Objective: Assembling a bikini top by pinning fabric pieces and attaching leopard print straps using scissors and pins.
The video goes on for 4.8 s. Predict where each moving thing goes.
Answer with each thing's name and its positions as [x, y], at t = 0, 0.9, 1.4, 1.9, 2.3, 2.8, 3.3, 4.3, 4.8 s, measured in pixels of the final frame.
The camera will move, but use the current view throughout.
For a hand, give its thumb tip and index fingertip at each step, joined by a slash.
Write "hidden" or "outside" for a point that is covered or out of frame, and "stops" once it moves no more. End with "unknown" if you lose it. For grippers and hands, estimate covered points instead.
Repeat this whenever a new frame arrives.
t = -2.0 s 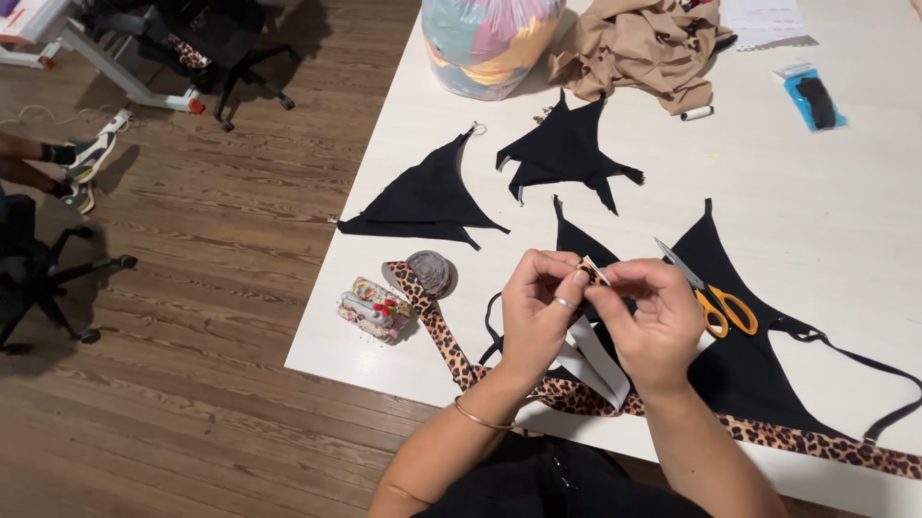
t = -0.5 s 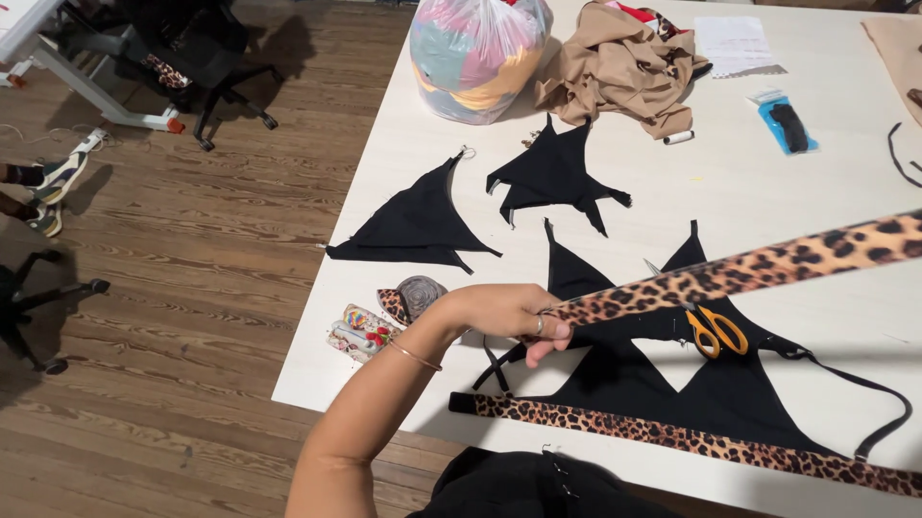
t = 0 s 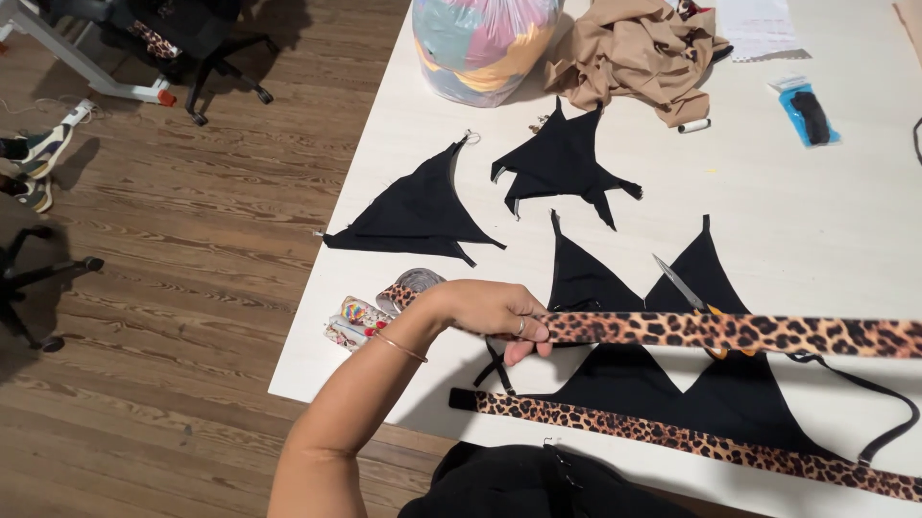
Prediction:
orange-handled scissors: [709, 311] [709, 311] [709, 311] [709, 311] [709, 311] [709, 311] [641, 343] [599, 341] [680, 253]
leopard print strap: [764, 334] [728, 361] [709, 362] [682, 392] [642, 385] [634, 370] [615, 363] [624, 383] [636, 376]
left hand: [545, 335]/[542, 356] [554, 316]/[544, 325] [542, 333]/[553, 319] [536, 346]/[534, 366] [512, 341]/[515, 344] [524, 311]/[530, 324] [523, 300]/[533, 277] [520, 333]/[525, 303] [476, 307]/[471, 283]

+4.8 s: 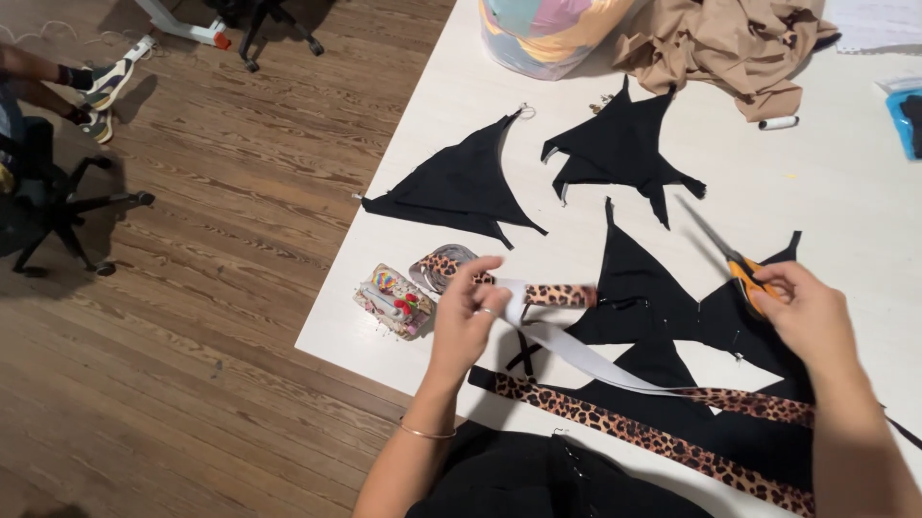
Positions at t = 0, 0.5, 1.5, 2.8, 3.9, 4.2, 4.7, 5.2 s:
leopard print strap: [670, 391] [687, 396] [670, 381] [683, 375] [673, 375] [677, 380] [784, 492] [706, 464]
star-shaped black fabric piece: [621, 147] [621, 147] [621, 147] [625, 129] [605, 156] stops
left hand: [506, 293]/[505, 268] [524, 304]/[532, 268] [596, 303]/[604, 279] [580, 153]/[606, 117] [532, 222]/[538, 200] [593, 284]/[614, 277] [593, 411]/[621, 407] [580, 390]/[596, 378]
right hand: [751, 298]/[754, 281] [553, 349]/[586, 269] [606, 345]/[595, 357] [602, 349]/[590, 358] [588, 363]/[578, 372] [597, 404]/[582, 411] outside/[871, 471] [697, 395]/[681, 411]

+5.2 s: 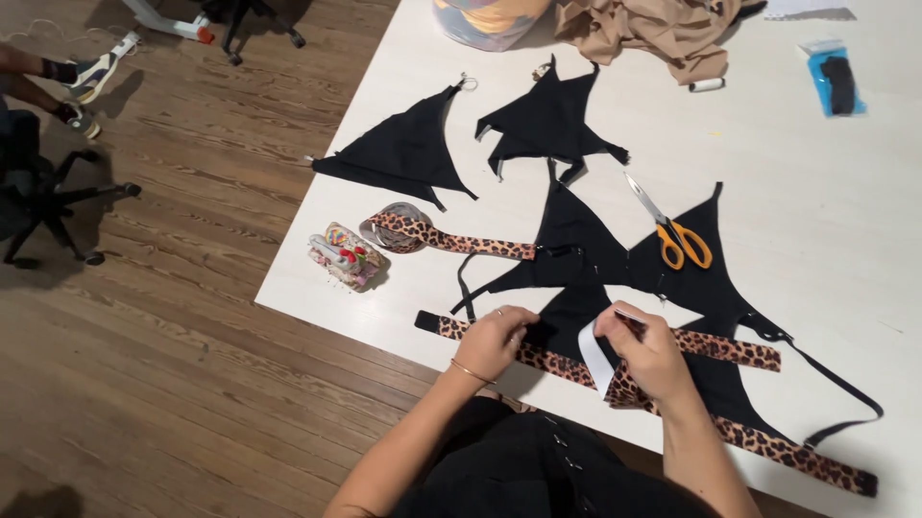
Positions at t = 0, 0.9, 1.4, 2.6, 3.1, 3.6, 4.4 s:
leopard print strap: [612, 377] [581, 360] [557, 358] [539, 278] [532, 281] [532, 278] [476, 212]
leopard print elastic with rolled end: [425, 233] [381, 213] [380, 140] [425, 214] [428, 219] [430, 219] [363, 191]
left hand: [521, 334]/[536, 322] [465, 145]/[464, 144] [357, 23]/[355, 9] [566, 225]/[568, 199] [565, 227]/[560, 215] [556, 226]/[551, 214] [473, 119]/[494, 114]
right hand: [605, 315]/[594, 334] [580, 271]/[568, 288] [557, 261]/[551, 284] [603, 235]/[556, 176] [549, 257]/[559, 182] [565, 217]/[546, 184] outside/[436, 23]

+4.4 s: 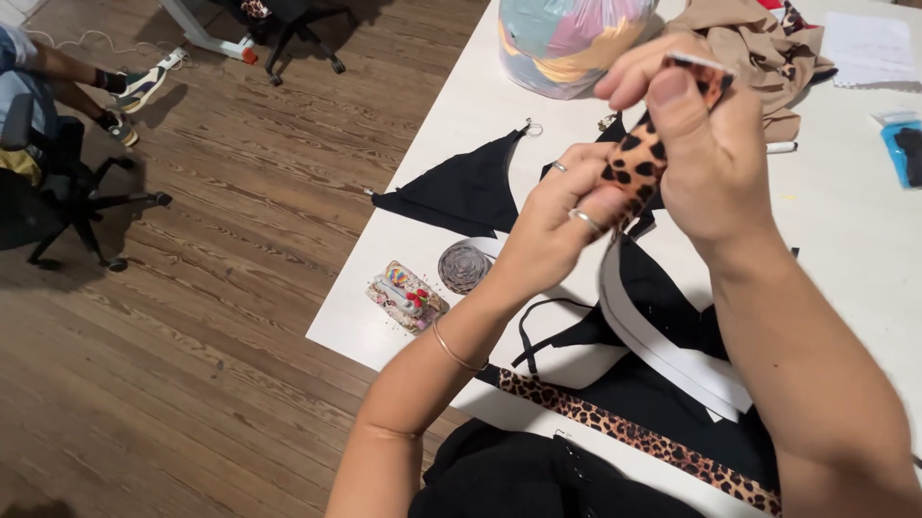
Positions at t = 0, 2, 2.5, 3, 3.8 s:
leopard print strap: [627, 295] [837, 217] [812, 332] [751, 422] [792, 466]
leopard print elastic with rolled end: [483, 255] [494, 266] [513, 279] [550, 298] [572, 308]
left hand: [616, 192]/[630, 186] [630, 266]/[625, 247] [600, 312]/[599, 295] [615, 337]/[624, 326] [596, 376]/[609, 370]

